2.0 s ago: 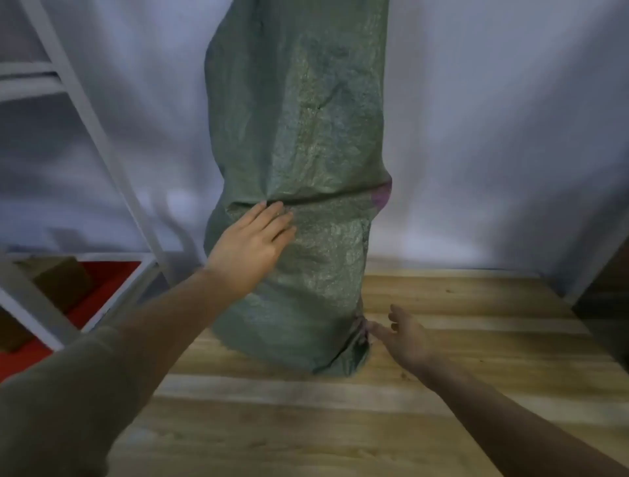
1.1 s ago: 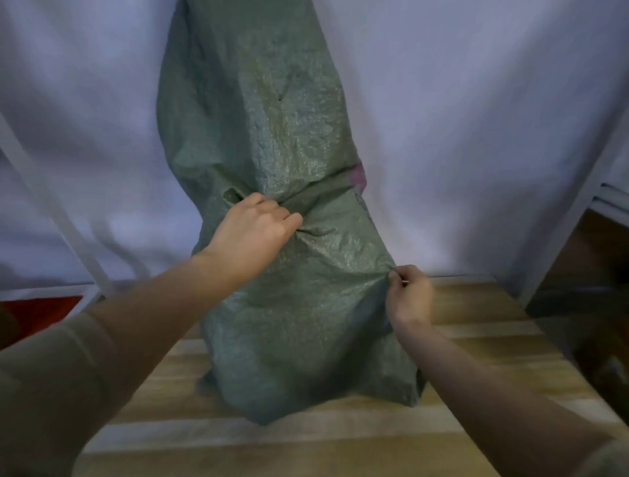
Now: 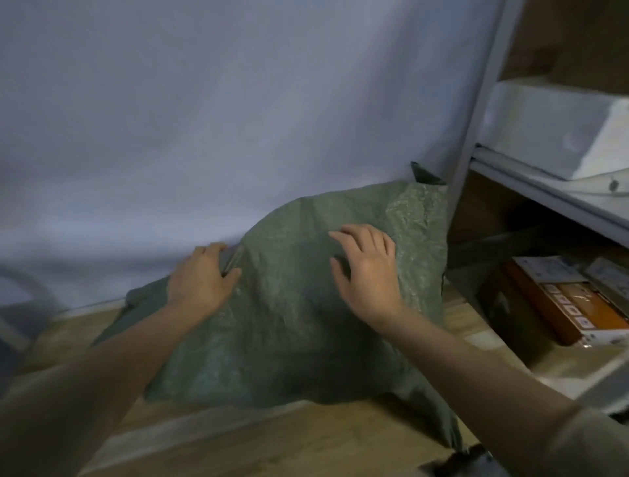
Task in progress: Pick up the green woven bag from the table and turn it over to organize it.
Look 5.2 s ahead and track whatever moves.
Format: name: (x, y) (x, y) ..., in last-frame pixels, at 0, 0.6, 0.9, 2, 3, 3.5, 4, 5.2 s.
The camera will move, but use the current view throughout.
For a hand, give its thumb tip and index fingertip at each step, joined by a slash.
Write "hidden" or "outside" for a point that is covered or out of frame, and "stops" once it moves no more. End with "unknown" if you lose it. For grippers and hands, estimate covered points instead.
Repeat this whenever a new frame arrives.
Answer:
green woven bag: (295, 310) (325, 295) (346, 309) (251, 280) (214, 279) (207, 282) (199, 258) (210, 227)
left hand: (242, 270)/(226, 249) (426, 267)/(387, 223) (395, 245)/(390, 251) (182, 157)/(177, 164) (139, 191)/(118, 172) (125, 175)/(117, 182) (90, 115)/(80, 125) (140, 132)/(144, 103)
right hand: (336, 260)/(337, 236) (421, 283)/(426, 273) (425, 294)/(436, 280) (380, 258)/(383, 264) (257, 131)/(260, 134) (257, 188)/(305, 166) (263, 89)/(269, 105) (204, 86)/(212, 99)

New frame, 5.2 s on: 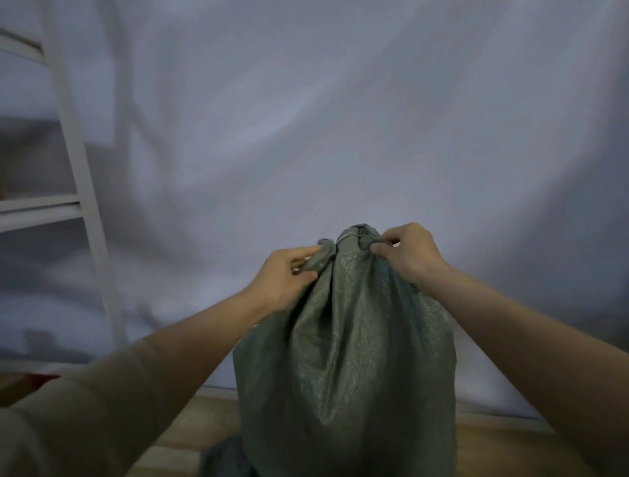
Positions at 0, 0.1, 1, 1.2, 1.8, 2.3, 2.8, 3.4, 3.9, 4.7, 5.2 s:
green woven bag: (346, 369) (341, 372) (331, 326) (330, 316) (333, 278) (330, 275) (332, 316) (338, 333) (350, 325) (318, 277) (304, 286)
left hand: (316, 274)/(324, 251) (313, 276)/(318, 258) (294, 210)/(285, 205) (286, 197)/(279, 194) (290, 131)/(283, 128) (298, 152)/(292, 148) (376, 242)/(345, 195) (337, 239)/(328, 231) (337, 224)/(331, 217) (319, 186)/(317, 179) (314, 201)/(311, 202)
right hand: (373, 244)/(376, 253) (361, 247)/(364, 255) (383, 192)/(377, 192) (390, 189)/(385, 189) (411, 132)/(401, 133) (389, 139)/(382, 140) (381, 183)/(375, 184) (363, 265)/(362, 220) (366, 211)/(369, 213) (357, 175)/(355, 179) (355, 200)/(350, 200)

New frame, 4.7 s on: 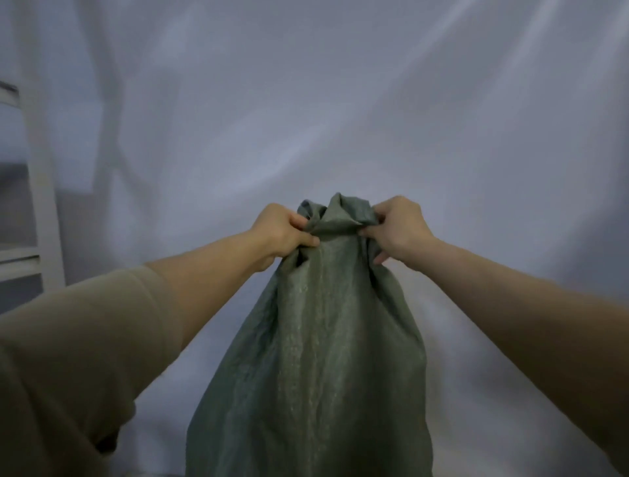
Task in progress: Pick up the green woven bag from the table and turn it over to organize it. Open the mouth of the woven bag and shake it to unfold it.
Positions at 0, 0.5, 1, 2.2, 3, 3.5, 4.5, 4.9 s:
green woven bag: (319, 354) (302, 366) (301, 395) (299, 410) (306, 431) (307, 463) (303, 376) (302, 376)
left hand: (320, 242)/(318, 233) (314, 260)/(311, 259) (300, 365)/(291, 295) (308, 312)/(331, 293) (298, 295)/(285, 303) (344, 396)/(319, 353) (272, 235)/(265, 232) (277, 238)/(269, 236)
right hand: (365, 230)/(363, 235) (362, 257)/(356, 258) (353, 298)/(360, 285) (351, 297)/(343, 272) (360, 403)/(343, 351) (353, 373)/(393, 343) (362, 235)/(362, 243) (371, 236)/(370, 244)

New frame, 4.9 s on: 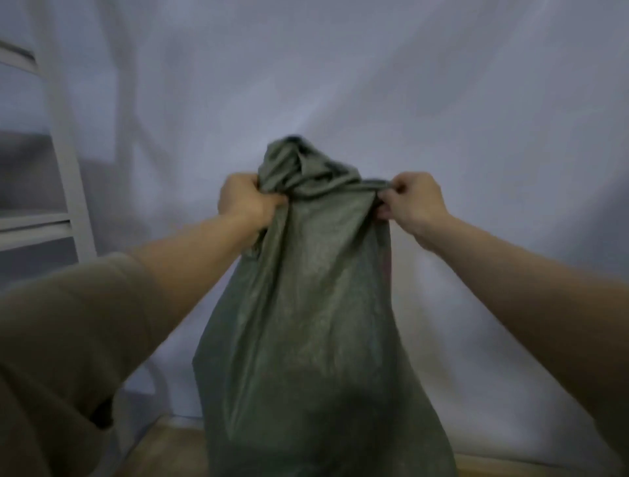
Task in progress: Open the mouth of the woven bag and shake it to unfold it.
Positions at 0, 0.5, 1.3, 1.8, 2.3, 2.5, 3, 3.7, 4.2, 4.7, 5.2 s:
green woven bag: (314, 329) (318, 302) (332, 318) (328, 334) (317, 334) (309, 331) (305, 293) (299, 296) (312, 260) (301, 325) (304, 294)
left hand: (290, 199)/(282, 198) (287, 178)/(280, 174) (300, 192)/(292, 192) (366, 235)/(326, 210) (306, 225)/(294, 221) (297, 221)/(288, 217) (299, 164)/(289, 160) (287, 169)/(280, 171) (290, 118)/(283, 121) (284, 194)/(278, 195) (281, 146)/(276, 142)
right hand: (383, 198)/(382, 206) (384, 174)/(383, 183) (393, 185)/(393, 193) (346, 203)/(331, 207) (359, 300)/(368, 266) (357, 283)/(358, 292) (365, 223)/(363, 234) (367, 218)/(366, 229) (371, 189)/(367, 202) (364, 241)/(365, 253) (369, 194)/(366, 204)

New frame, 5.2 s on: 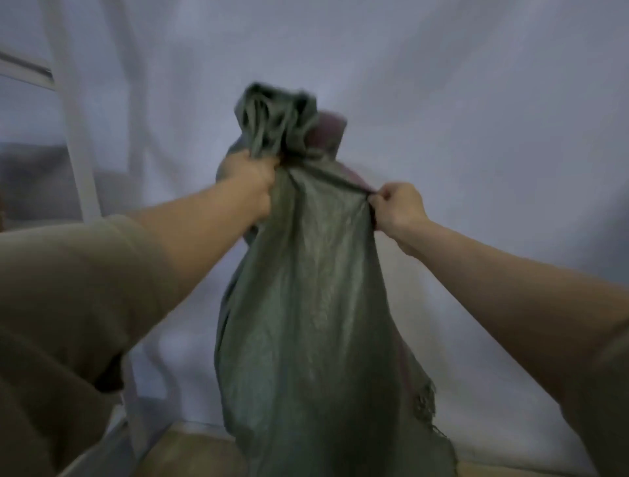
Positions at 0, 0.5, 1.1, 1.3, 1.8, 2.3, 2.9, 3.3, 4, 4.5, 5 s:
green woven bag: (314, 300) (305, 325) (299, 367) (298, 376) (298, 391) (305, 392) (330, 339) (332, 329) (322, 342) (352, 330) (379, 285)
left hand: (289, 154)/(284, 150) (287, 201)/(280, 204) (322, 259)/(319, 257) (324, 257)/(314, 254) (254, 314)/(231, 321) (227, 344)/(207, 352) (292, 241)/(275, 250) (300, 232)/(285, 243) (296, 248)/(276, 261) (336, 210)/(318, 226) (353, 144)/(349, 155)
right hand: (377, 198)/(375, 209) (371, 232)/(376, 244) (345, 247)/(325, 220) (351, 248)/(341, 244) (347, 253)/(335, 250) (356, 259)/(344, 259) (398, 213)/(388, 215) (412, 198)/(400, 192) (405, 213)/(398, 213) (433, 181)/(418, 176) (479, 126)/(455, 122)

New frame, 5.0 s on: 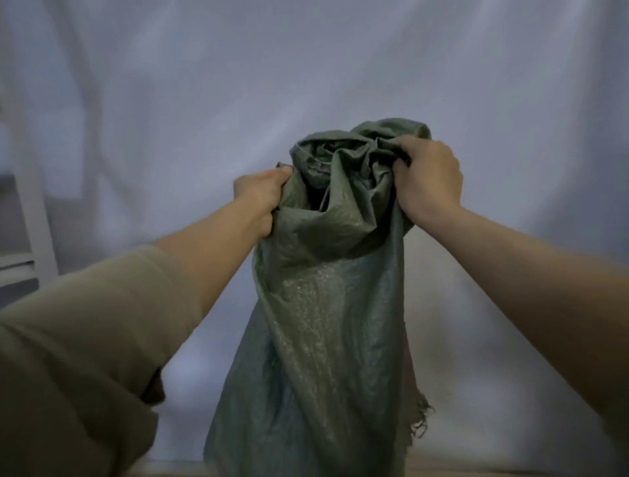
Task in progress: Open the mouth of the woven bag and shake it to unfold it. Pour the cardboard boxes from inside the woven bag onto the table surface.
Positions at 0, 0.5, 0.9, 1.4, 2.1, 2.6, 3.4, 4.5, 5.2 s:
green woven bag: (329, 300) (332, 307) (341, 321) (342, 268) (340, 307) (348, 342) (368, 288) (361, 303) (391, 288)
left hand: (299, 169)/(296, 179) (315, 168)/(309, 177) (308, 190)/(301, 199) (314, 147)/(319, 152) (322, 164)/(326, 173) (410, 234)/(410, 238) (330, 218)/(324, 232) (322, 270)/(298, 256) (328, 324)/(279, 290)
right hand: (404, 154)/(386, 150) (429, 159)/(411, 160) (434, 180)/(419, 184) (441, 129)/(421, 116) (401, 229)/(389, 229) (403, 252)/(395, 220) (428, 197)/(428, 199) (450, 218)/(451, 224) (491, 247)/(484, 250)

